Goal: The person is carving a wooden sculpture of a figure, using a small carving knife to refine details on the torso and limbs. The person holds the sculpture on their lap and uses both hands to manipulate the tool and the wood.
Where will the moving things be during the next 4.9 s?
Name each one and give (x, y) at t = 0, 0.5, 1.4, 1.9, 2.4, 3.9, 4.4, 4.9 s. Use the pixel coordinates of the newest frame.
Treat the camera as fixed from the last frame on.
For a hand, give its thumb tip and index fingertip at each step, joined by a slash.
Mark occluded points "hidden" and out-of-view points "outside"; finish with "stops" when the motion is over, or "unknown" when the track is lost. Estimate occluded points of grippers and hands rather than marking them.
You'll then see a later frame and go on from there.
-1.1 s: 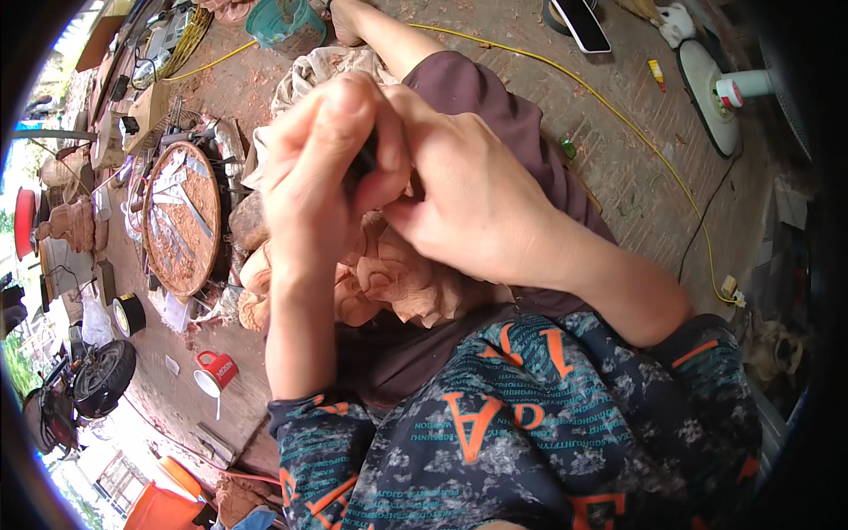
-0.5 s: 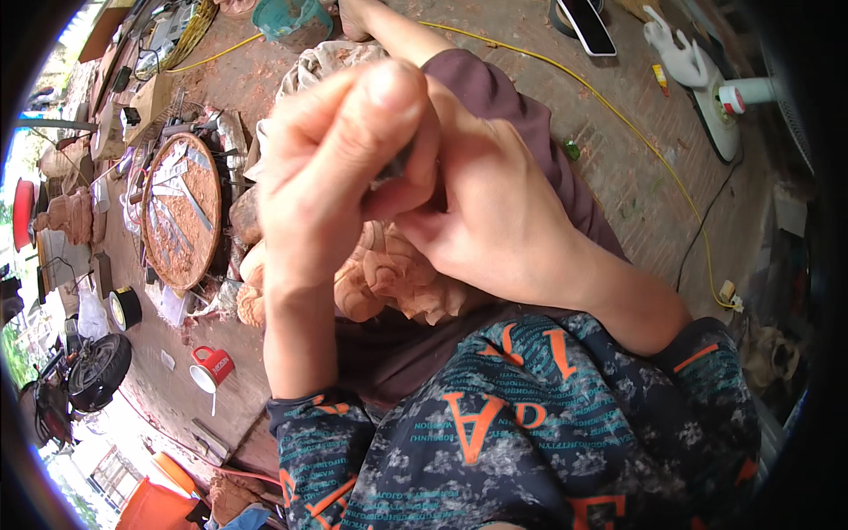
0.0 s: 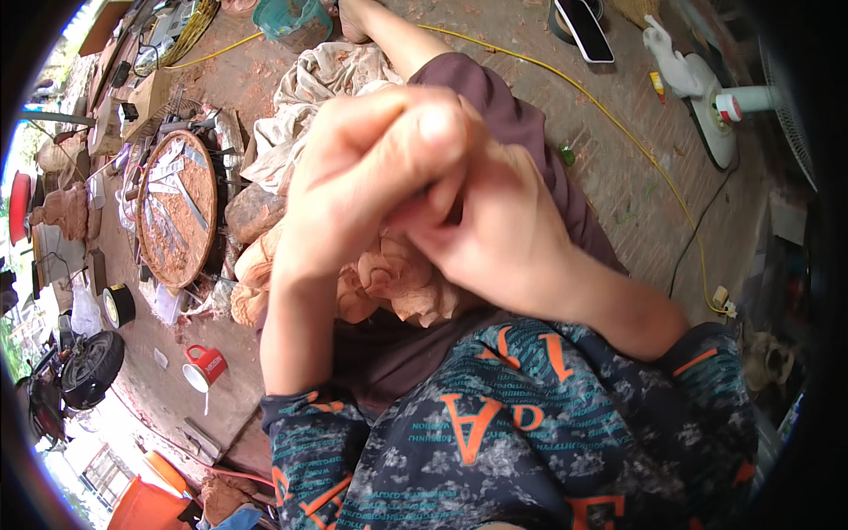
flat steel carving chisel: hidden hidden hidden hidden hidden (350, 366) (314, 363) (360, 341)
left hand: (458, 108)/(435, 192) (504, 112)/(449, 208) (522, 258)/(475, 268) (484, 179)/(447, 237) (401, 70)/(422, 164) (553, 344)/(529, 318) (528, 319)/(453, 298) (578, 284)/(540, 234)
right hand: (396, 210)/(404, 130) (395, 220)/(427, 188) (394, 244)/(426, 207) (396, 232)/(421, 207) (393, 196)/(386, 112) (449, 276)/(432, 265) (436, 261)/(410, 241) (442, 269)/(436, 242)

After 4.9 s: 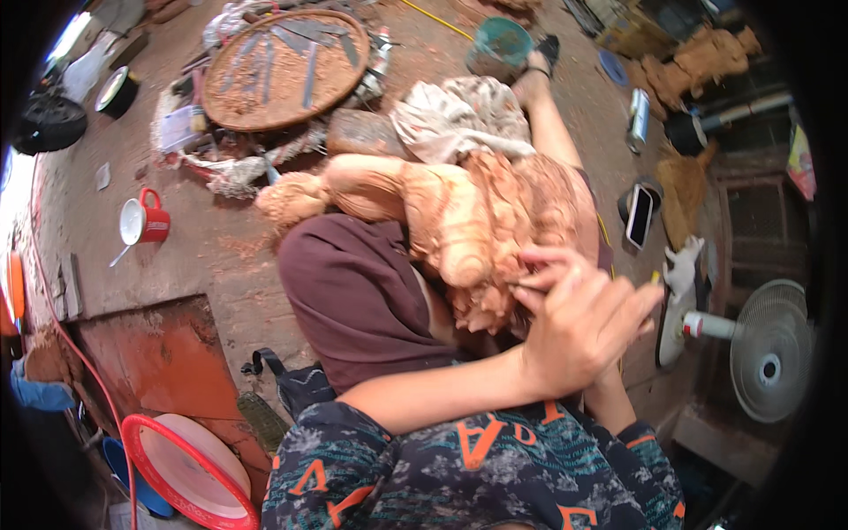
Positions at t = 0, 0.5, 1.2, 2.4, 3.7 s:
flat steel carving chisel: (533, 289) (543, 299) (552, 291) (283, 76) (309, 90)
left hand: (629, 330)/(648, 284) (630, 358)/(644, 321) (623, 365)/(653, 316) (287, 45)/(267, 52) (613, 391)/(601, 357)
right hand: (513, 292)/(526, 271) (507, 309)/(529, 267) (516, 297)/(524, 268) (495, 279)/(503, 272) (518, 307)/(517, 275)

